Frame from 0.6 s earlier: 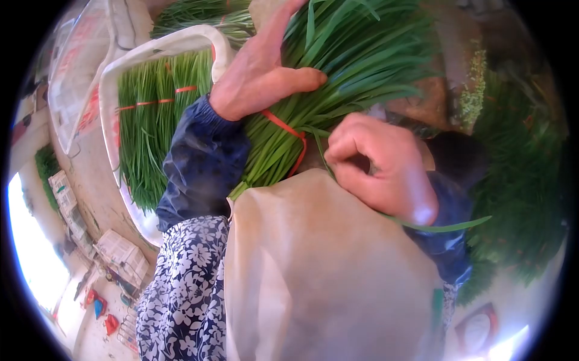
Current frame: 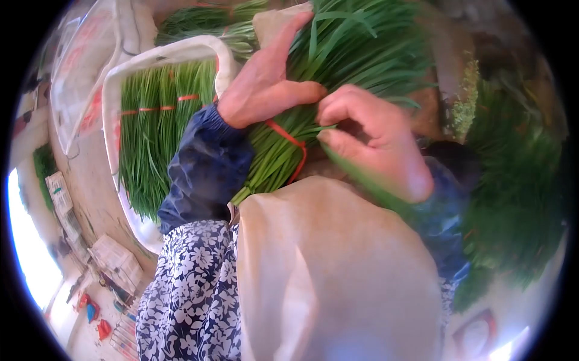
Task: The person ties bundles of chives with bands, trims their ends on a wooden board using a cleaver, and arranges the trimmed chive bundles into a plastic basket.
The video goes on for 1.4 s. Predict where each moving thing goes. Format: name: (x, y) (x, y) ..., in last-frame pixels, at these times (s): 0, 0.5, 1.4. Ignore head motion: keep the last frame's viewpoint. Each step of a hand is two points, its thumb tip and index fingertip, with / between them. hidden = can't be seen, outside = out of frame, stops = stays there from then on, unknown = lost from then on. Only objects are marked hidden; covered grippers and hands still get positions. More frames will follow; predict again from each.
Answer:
large chive bundle with red band: (326, 81) (354, 66) (343, 58)
left hand: (317, 86)/(314, 12) (331, 85)/(312, 16) (296, 73)/(284, 15)
right hand: (325, 137)/(324, 127) (340, 186)/(347, 179) (320, 151)/(328, 95)

